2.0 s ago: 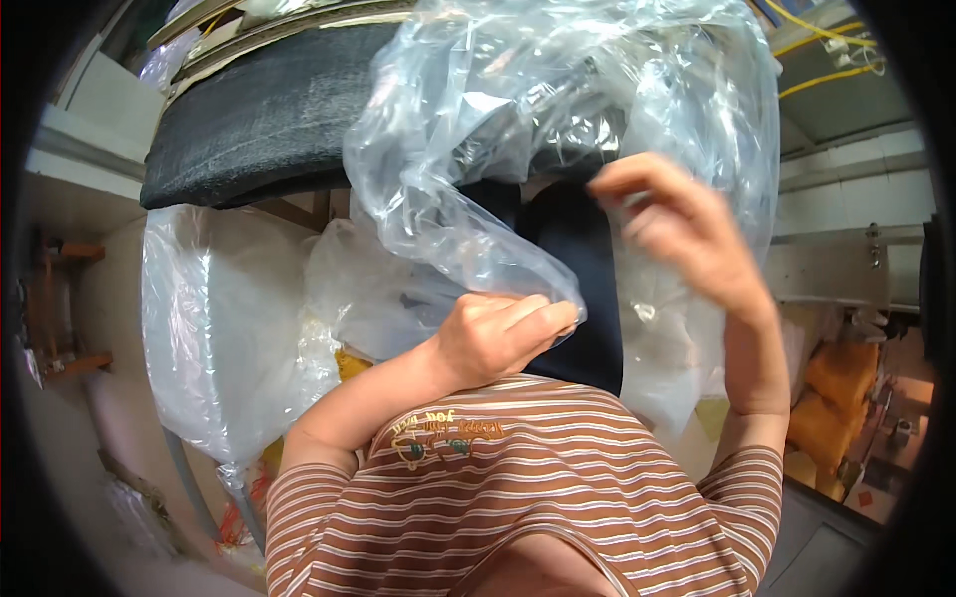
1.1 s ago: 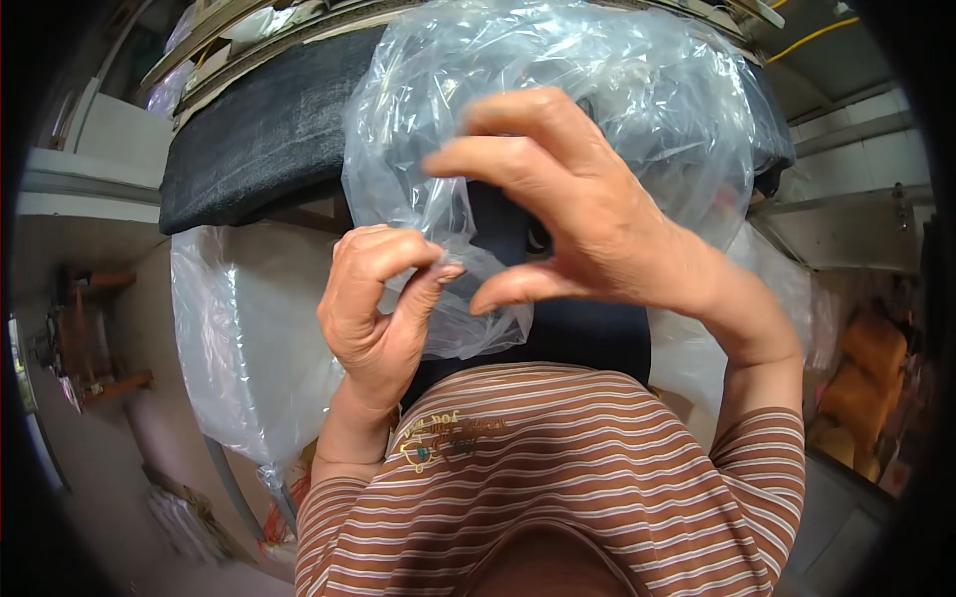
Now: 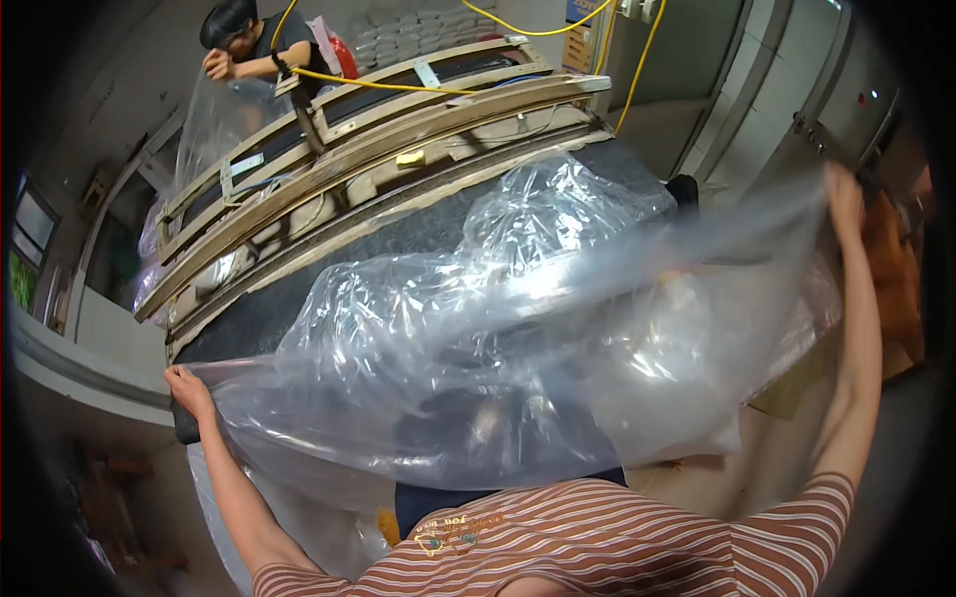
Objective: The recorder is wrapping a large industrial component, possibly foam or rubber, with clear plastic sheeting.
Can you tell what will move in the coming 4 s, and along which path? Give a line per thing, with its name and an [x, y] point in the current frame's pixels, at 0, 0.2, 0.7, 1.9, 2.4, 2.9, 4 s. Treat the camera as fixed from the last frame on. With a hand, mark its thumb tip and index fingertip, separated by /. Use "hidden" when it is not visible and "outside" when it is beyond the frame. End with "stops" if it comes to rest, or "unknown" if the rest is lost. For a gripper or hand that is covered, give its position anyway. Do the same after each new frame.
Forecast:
large clear plastic sheet: [500, 343] [504, 282] [492, 323] [354, 354] [331, 370] [368, 350] [466, 344]
left hand: [174, 370]/[173, 373] [176, 380]/[174, 383] [156, 397]/[152, 399] [172, 351]/[173, 354] [168, 359]/[171, 360] [173, 354]/[173, 355] [153, 403]/[153, 404]
right hand: [821, 183]/[826, 178] [765, 55]/[776, 36] [609, 170]/[616, 151] [316, 478]/[320, 481] [426, 357]/[426, 321] [656, 245]/[639, 208] [599, 214]/[610, 185]

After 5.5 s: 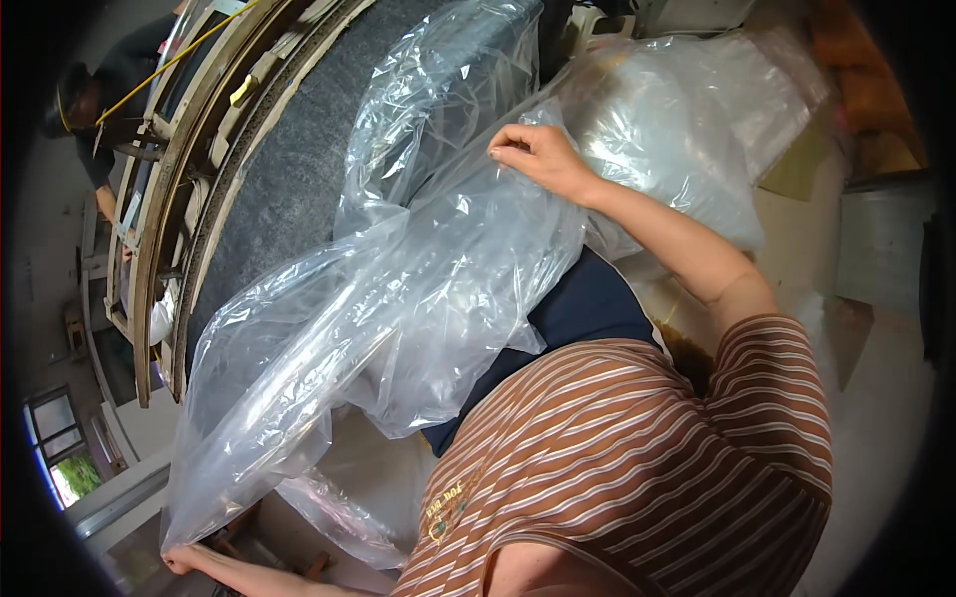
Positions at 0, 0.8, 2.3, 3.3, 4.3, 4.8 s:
large clear plastic sheet: [396, 291] [392, 291] [315, 270] [377, 196] [433, 232] [434, 153]
left hand: [163, 549]/[161, 543] [205, 570]/[205, 566] [179, 394]/[184, 395] [182, 306]/[168, 301] [216, 368]/[222, 370] [213, 384]/[218, 386]
right hand: [498, 157]/[498, 158] [487, 119]/[488, 113] outside [432, 3]/[450, 3] [633, 140]/[629, 134] outside

